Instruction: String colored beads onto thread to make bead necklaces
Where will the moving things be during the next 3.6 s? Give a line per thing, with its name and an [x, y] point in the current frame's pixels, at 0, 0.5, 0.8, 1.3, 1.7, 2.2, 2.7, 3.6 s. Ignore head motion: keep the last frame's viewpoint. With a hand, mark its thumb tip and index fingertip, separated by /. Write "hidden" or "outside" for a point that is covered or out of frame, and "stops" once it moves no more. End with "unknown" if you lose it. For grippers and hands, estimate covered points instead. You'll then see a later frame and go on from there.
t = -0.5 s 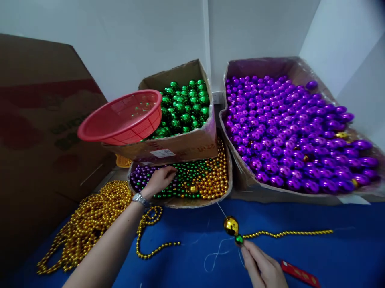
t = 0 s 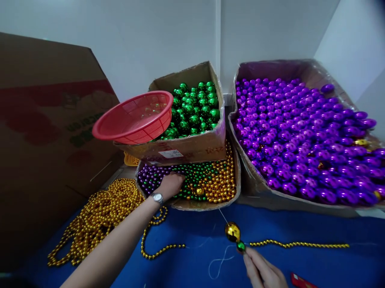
long beading needle: [228, 225] [220, 227] [220, 227] [218, 229] [230, 246] [234, 250] [232, 234] outside
large gold bead: [232, 234] [225, 235] [225, 235] [223, 236] [225, 239] [227, 243] [247, 263] hidden
small green bead: [242, 248] [235, 249] [235, 248] [234, 249] [236, 252] [238, 254] [243, 252] [253, 248]
small purple bead: hidden [195, 188] [202, 203] [205, 211] [217, 230] [220, 234] [242, 251] hidden
left hand: [181, 183]/[183, 182] [193, 189]/[195, 183] [202, 202]/[203, 197] [206, 212]/[207, 207] [217, 227]/[218, 228] [217, 228]/[217, 229] [224, 227]/[226, 226] [245, 247]/[256, 242]

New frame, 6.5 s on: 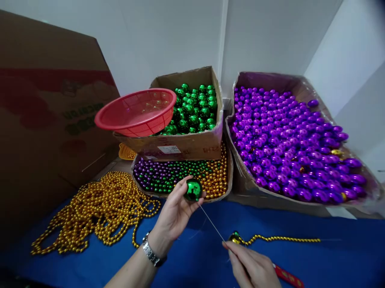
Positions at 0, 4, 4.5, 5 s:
large green bead: [192, 191] [200, 223] [200, 222] [186, 205]
left hand: [188, 184]/[191, 175] [204, 233]/[205, 206] [201, 228]/[206, 205] [194, 215]/[192, 191]

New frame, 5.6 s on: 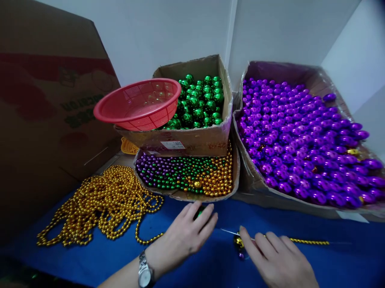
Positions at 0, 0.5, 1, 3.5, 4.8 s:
long beading needle: [229, 231] [221, 222] [217, 231] hidden [231, 240]
large green bead: [198, 212] [192, 208] [191, 201] hidden [224, 232]
small gold bead: hidden hidden hidden [221, 177] [217, 217]
left hand: [196, 228]/[219, 215] [199, 217]/[201, 195] [186, 193]/[194, 190] [220, 182]/[222, 180] [218, 216]/[218, 210]
right hand: [261, 246]/[243, 231] [258, 246]/[243, 235] [246, 261]/[234, 251] unknown

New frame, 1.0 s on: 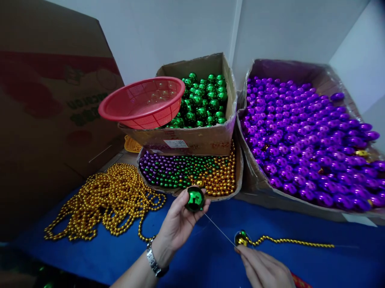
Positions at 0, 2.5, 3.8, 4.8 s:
long beading needle: [220, 230] hidden [233, 238] [250, 234]
large green bead: [194, 199] hidden [226, 230] [236, 246]
small gold bead: hidden [224, 176] [220, 216] [247, 240]
left hand: [189, 191]/[197, 188] [222, 181]/[225, 179] [221, 214]/[221, 209] [241, 269]/[246, 231]

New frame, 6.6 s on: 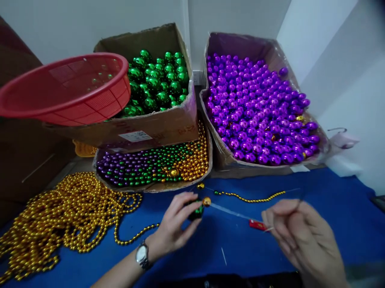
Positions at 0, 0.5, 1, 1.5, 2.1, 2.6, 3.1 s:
long beading needle: [302, 196] [302, 179] [301, 162] [301, 146] [278, 139] [273, 143] [346, 146]
large green bead: [196, 210] [199, 213] [201, 206] hidden hidden [204, 200] [200, 199]
small gold bead: [206, 202] [194, 208] stops
left hand: [195, 222]/[202, 208] [196, 224]/[206, 211] [194, 216]/[209, 195] [221, 205]/[229, 197] [233, 209]/[240, 208] [234, 219]/[235, 223] [207, 218]/[212, 216]

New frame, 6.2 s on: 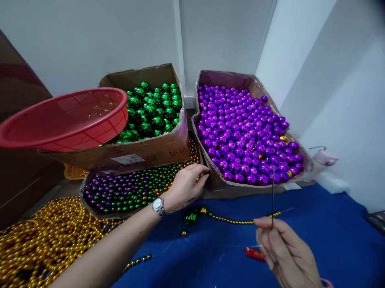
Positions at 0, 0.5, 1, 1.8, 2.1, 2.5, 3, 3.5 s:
long beading needle: [273, 198] [269, 195] [245, 205] [195, 226] [197, 232] [197, 238] [191, 226] [194, 225]
large purple bead: hidden [228, 161] [220, 166] [175, 203] [180, 218] [178, 226] [203, 239] [203, 236]
left hand: [207, 177]/[211, 173] [233, 167]/[224, 162] [223, 166]/[224, 160] [175, 204]/[172, 194] [180, 219]/[178, 208] [180, 228]/[175, 213] [169, 214]/[171, 203] [175, 190]/[175, 188]
right hand: [269, 230]/[256, 223] [268, 236]/[254, 226] [250, 234]/[239, 224] [214, 253]/[204, 246] [211, 253]/[202, 246] [211, 260]/[202, 253] [213, 258]/[205, 250] [213, 256]/[205, 248]

